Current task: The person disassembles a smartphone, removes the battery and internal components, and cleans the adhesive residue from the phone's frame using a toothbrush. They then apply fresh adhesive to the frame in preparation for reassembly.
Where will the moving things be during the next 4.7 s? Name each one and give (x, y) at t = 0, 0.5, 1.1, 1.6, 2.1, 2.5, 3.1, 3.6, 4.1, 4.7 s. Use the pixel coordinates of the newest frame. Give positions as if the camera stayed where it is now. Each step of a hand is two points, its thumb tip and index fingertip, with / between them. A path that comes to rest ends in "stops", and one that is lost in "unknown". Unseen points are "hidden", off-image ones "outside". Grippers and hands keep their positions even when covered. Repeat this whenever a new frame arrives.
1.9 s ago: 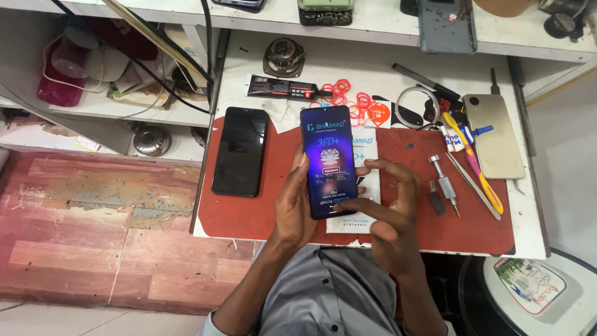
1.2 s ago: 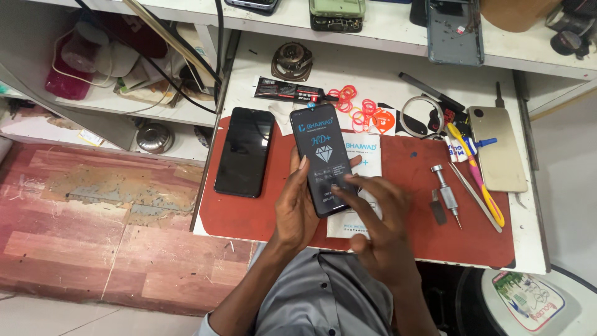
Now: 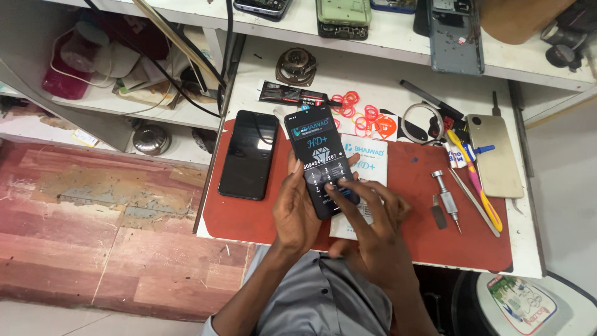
smartphone body frame: (322, 161) (324, 162) (302, 177) (314, 187) (324, 197) (328, 204) (337, 209) (330, 199) (314, 190) (315, 189)
white phone battery with green tab: hidden hidden (300, 191) (311, 202) (321, 211) (326, 219) (326, 216) (326, 215) (315, 205) (389, 195)
left hand: (296, 165)/(316, 138) (302, 165)/(315, 139) (270, 156)/(349, 172) (280, 169)/(356, 188) (302, 180)/(367, 203) (313, 195)/(346, 246) (338, 216)/(357, 153) (318, 184)/(358, 224) (290, 181)/(350, 168) (287, 173)/(345, 183)
right hand: (321, 250)/(330, 190) (319, 242)/(329, 183) (360, 177)/(359, 171) (342, 179)/(350, 166) (348, 184)/(353, 174) (353, 190)/(349, 187) (358, 191)/(352, 191) (362, 183)/(356, 180) (337, 201)/(344, 186) (440, 196)/(434, 192)

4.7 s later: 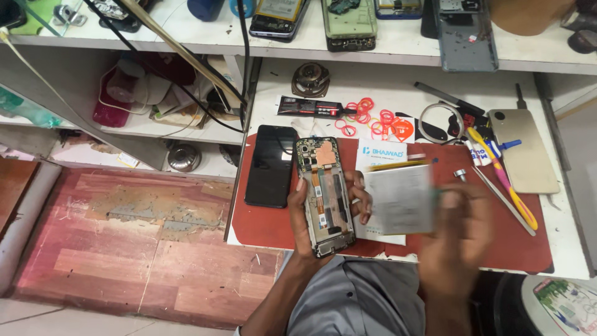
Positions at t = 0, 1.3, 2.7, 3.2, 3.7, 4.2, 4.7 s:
smartphone body frame: (326, 195) (374, 201) (371, 202) (370, 201) (367, 204) (374, 203) (376, 209)
white phone battery with green tab: (399, 199) (441, 203) stops
left hand: (297, 181)/(354, 189) (354, 185)/(349, 171) (353, 186)/(354, 173) (351, 191)/(357, 174) (344, 188)/(350, 169) (344, 193)/(346, 188) (358, 199)/(363, 187)
right hand: (451, 198)/(446, 194) (376, 235)/(383, 196) (370, 238)/(379, 206) (368, 240)/(378, 207) (365, 244)/(377, 205) (373, 240)/(381, 207) (376, 247)/(383, 213)

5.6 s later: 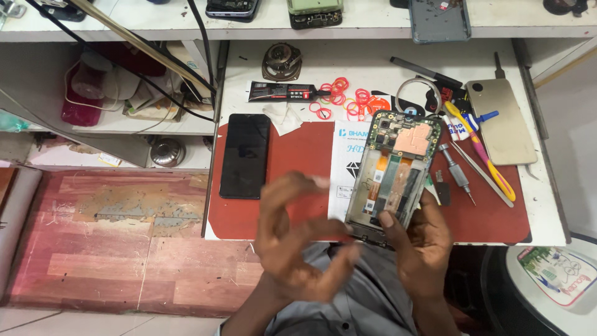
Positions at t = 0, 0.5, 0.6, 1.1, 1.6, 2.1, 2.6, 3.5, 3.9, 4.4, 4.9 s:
smartphone body frame: (394, 177) (360, 177) (358, 183) (351, 182) (327, 168) (264, 180) (288, 194) (305, 230) (297, 218) (320, 215) (327, 212)
phone display panel: hidden hidden hidden (365, 184) (362, 174) (391, 169) (380, 158) (341, 153) (348, 178) (320, 154) (320, 154)
left hand: (356, 245)/(342, 228) (389, 197)/(352, 125) (385, 191)/(354, 126) (370, 179)/(344, 113) (344, 162)/(315, 99) (264, 166)/(231, 115) (261, 169)/(305, 152) (267, 198)/(301, 162) (268, 191)/(299, 154) (278, 188)/(289, 161) (274, 167)/(312, 125)
right hand: (388, 216)/(399, 188) (359, 242)/(382, 191) (376, 241)/(384, 184) (366, 229)/(376, 176) (357, 226)/(378, 172) (380, 200)/(407, 165) (373, 183)/(397, 151) (350, 196)/(359, 158) (339, 208)/(358, 166) (445, 211)/(447, 182) (439, 202)/(443, 177)

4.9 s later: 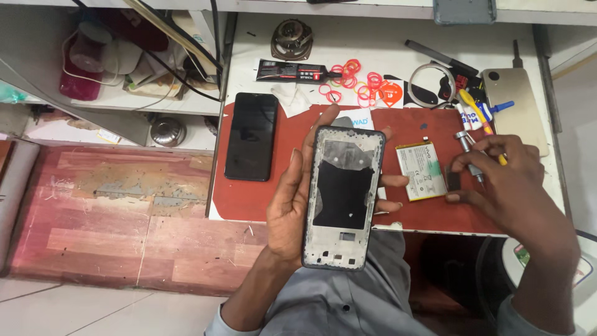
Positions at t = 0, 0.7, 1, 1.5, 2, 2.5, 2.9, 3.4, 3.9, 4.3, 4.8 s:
smartphone body frame: (343, 198) (352, 229) (362, 188) (366, 192) (355, 209) (354, 217) (353, 217) (359, 212) (360, 196) (355, 184) (351, 175)
small dark scraper blade: (453, 181) (410, 197) (408, 169) (384, 164) (348, 155) (332, 165) (334, 155) (350, 143) hidden hidden hidden
left hand: (291, 149)/(331, 106) (320, 156)/(354, 122) (383, 275)/(325, 151) (390, 228)/(343, 154) (330, 232)/(338, 143) (300, 192)/(341, 138) (309, 170)/(368, 161) (326, 159)/(381, 148) (319, 149)/(364, 128) (318, 138)/(368, 132) (307, 123)/(353, 102)
right hand: (452, 193)/(458, 168) (422, 204)/(421, 198) (430, 172)/(421, 169) (374, 186)/(380, 156) (356, 165)/(362, 150) (340, 173)/(351, 156) (342, 171)/(343, 152) (363, 152)/(364, 137) (352, 188)/(348, 170) (341, 208)/(336, 191) (337, 248)/(335, 227)

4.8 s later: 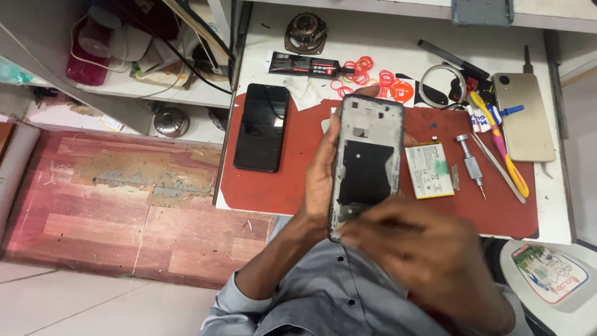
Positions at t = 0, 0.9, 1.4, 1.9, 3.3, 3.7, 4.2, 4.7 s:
smartphone body frame: (367, 169) (412, 191) (379, 204) (373, 200) (373, 209) (364, 196) (369, 187) (366, 184)
small dark scraper blade: hidden hidden (395, 132) hidden (384, 137) hidden hidden hidden
left hand: (326, 115)/(373, 96) (364, 145)/(414, 145) (353, 148)/(411, 186) (348, 140)/(385, 126) (350, 150)/(398, 136) (338, 137)/(386, 123) (340, 133)/(388, 119) (331, 124)/(377, 110)
right hand: (350, 240)/(350, 220) (354, 223)/(342, 203) (402, 138)/(415, 119) (378, 179)/(376, 162) (391, 148)/(400, 131) (344, 270)/(339, 251) (349, 259)/(340, 237) (371, 271)/(360, 248)

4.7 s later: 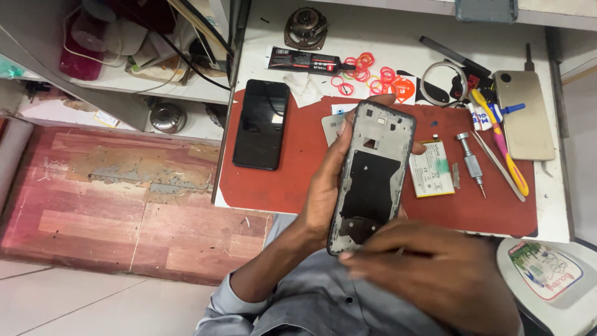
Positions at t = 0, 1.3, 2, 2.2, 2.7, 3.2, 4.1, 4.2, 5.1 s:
smartphone body frame: (371, 181) (402, 167) (394, 174) (394, 182) (398, 190) (397, 189) (365, 190) (365, 195) (370, 204)
small dark scraper blade: hidden (527, 173) (408, 157) (396, 153) (411, 153) (401, 157) (376, 171) (364, 162) (356, 165)
left hand: (337, 119)/(384, 106) (411, 217)/(329, 105) (401, 217)/(320, 120) (401, 223)/(332, 133) (398, 225)/(384, 174) (402, 227)/(343, 145) (354, 216)/(345, 135) (328, 204)/(326, 139) (337, 187)/(387, 175)
right hand: (375, 270)/(364, 247) (494, 177)/(516, 179) (423, 164)/(435, 145) (409, 154)/(423, 138) (422, 161)/(439, 145) (413, 167)/(425, 146) (390, 187)/(397, 161) (382, 176)/(393, 149) (362, 171)/(368, 149)

